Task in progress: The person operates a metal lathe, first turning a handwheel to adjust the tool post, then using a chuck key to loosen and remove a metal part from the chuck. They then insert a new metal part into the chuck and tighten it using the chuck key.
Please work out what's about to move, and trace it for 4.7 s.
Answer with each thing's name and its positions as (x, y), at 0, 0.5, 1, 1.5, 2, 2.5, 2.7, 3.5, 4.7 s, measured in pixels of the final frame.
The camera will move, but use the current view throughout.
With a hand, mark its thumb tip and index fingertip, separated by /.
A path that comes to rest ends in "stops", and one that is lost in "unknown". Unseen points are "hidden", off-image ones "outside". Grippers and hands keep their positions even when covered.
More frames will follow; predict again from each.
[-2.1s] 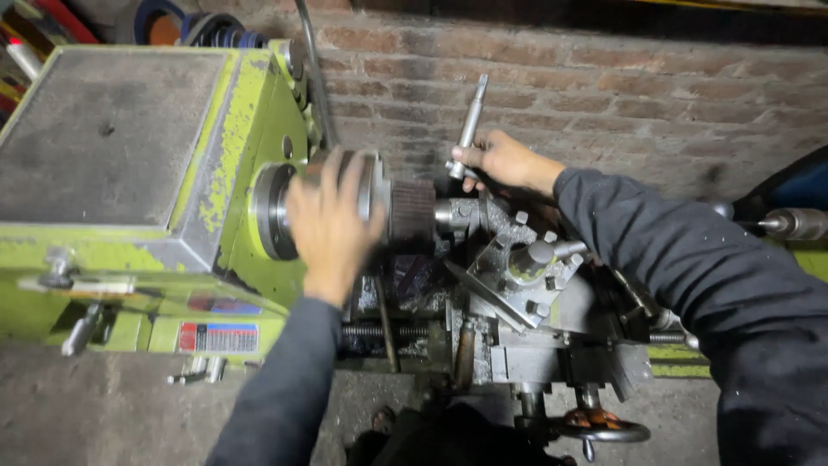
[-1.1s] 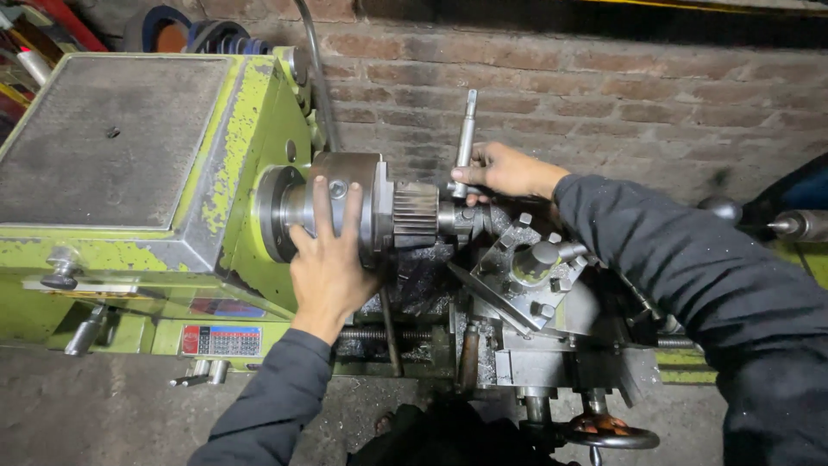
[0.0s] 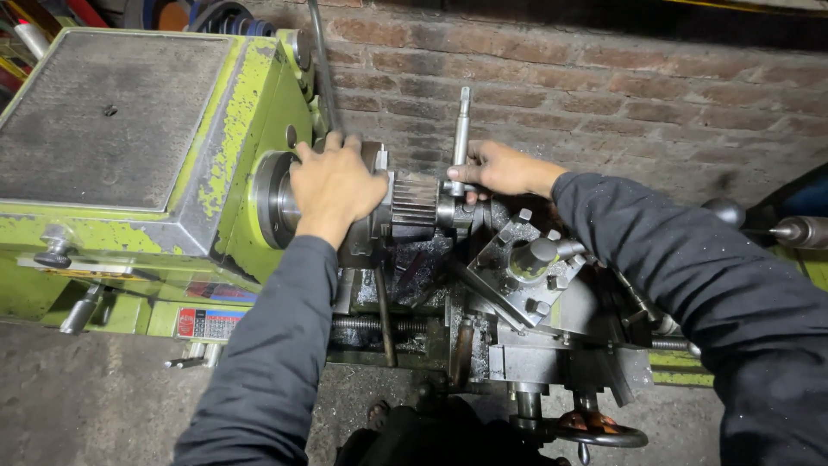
steel T-handle chuck key: (461, 140) (471, 123) (472, 126) (467, 134) (466, 133) (463, 140) (462, 142) (471, 127) (464, 140)
left hand: (385, 176)/(356, 147) (365, 307)/(357, 277) (353, 241)/(309, 199) (372, 272)/(355, 182) (374, 273)/(349, 205) (397, 174)/(353, 145) (385, 160)/(354, 151) (350, 328)/(336, 293) (379, 259)/(350, 184)
right hand: (445, 173)/(456, 176) (450, 152)/(458, 161) (452, 157)/(461, 165) (448, 166)/(460, 176) (447, 167)/(456, 174) (444, 169)/(453, 178) (447, 172)/(456, 185) (456, 157)/(460, 160) (450, 170)/(459, 177)

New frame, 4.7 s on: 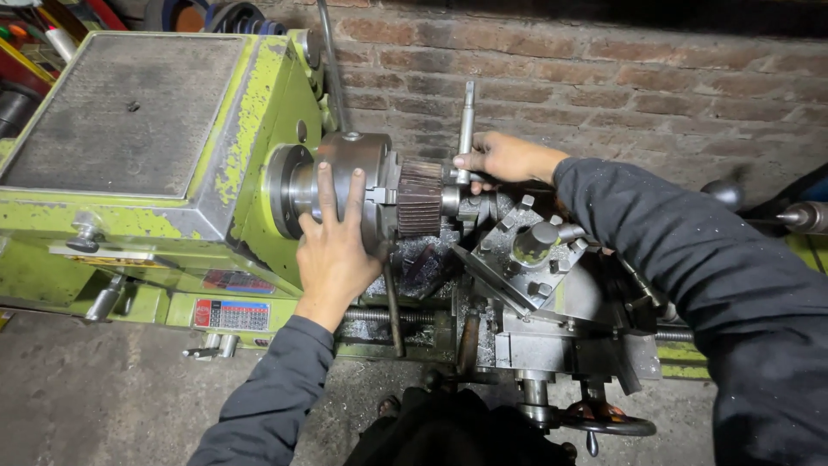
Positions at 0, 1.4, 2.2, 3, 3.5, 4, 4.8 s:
steel T-handle chuck key: (466, 132) (474, 111) (472, 121) (472, 123) (470, 133) (475, 119) (474, 123)
left hand: (385, 247)/(356, 174) (353, 340)/(366, 302) (377, 227)/(357, 150) (386, 243)/(353, 158) (403, 171)/(353, 139) (385, 166)/(371, 140) (379, 242)/(330, 192)
right hand: (453, 161)/(462, 168) (458, 145)/(463, 151) (458, 152)/(467, 159) (453, 155)/(461, 161) (456, 164)/(461, 171) (457, 151)/(466, 157) (459, 156)/(469, 162)

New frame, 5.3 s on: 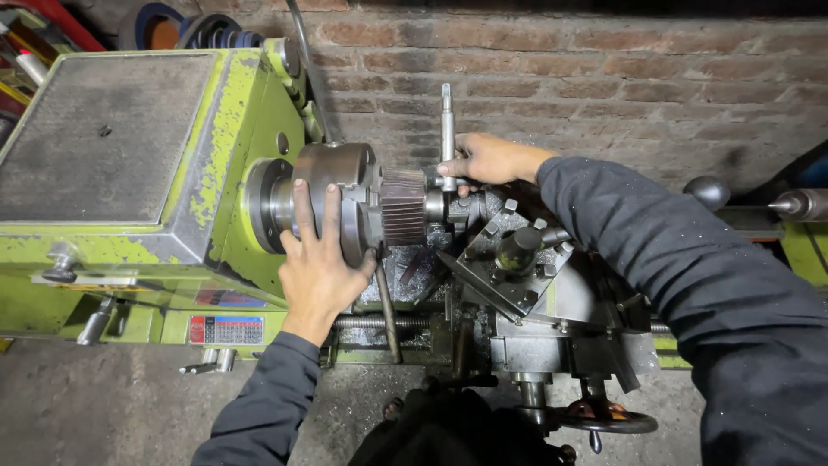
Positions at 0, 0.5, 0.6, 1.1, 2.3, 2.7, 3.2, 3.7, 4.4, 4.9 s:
steel T-handle chuck key: (448, 136) (448, 138) (448, 134) (447, 134) (445, 135) (443, 134) (457, 122) (452, 126) stops
left hand: (371, 258)/(333, 188) (370, 255)/(333, 187) (372, 239)/(332, 181) (382, 188)/(345, 151) (369, 173)/(343, 145) (371, 166)/(338, 147) (362, 200)/(332, 166) (361, 324)/(337, 294) (371, 223)/(322, 169) (378, 211)/(328, 162)

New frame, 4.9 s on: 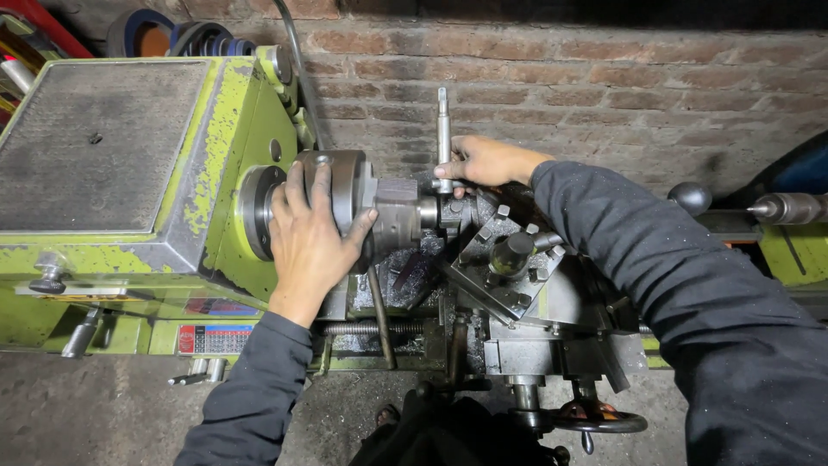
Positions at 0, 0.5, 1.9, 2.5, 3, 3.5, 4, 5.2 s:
left hand: (373, 218)/(322, 170) (370, 206)/(327, 167) (376, 188)/(331, 157) (361, 203)/(342, 175) (369, 353)/(341, 321) (350, 258)/(298, 218) (373, 276)/(338, 185) (360, 168)/(340, 160)
right hand: (434, 171)/(446, 172) (430, 176)/(443, 179) (425, 178)/(435, 174) (432, 163)/(447, 163) (439, 164)/(443, 154) (436, 169)/(452, 167) (434, 176)/(445, 178) (433, 160)/(448, 158)

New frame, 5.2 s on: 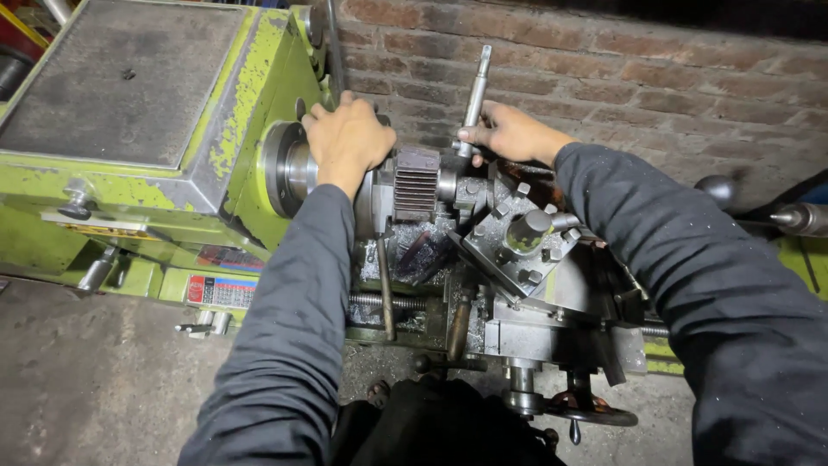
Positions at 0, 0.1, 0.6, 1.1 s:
left hand: (382, 131)/(363, 122) (383, 138)/(364, 122) (364, 320)/(358, 277) (368, 192)/(314, 137)

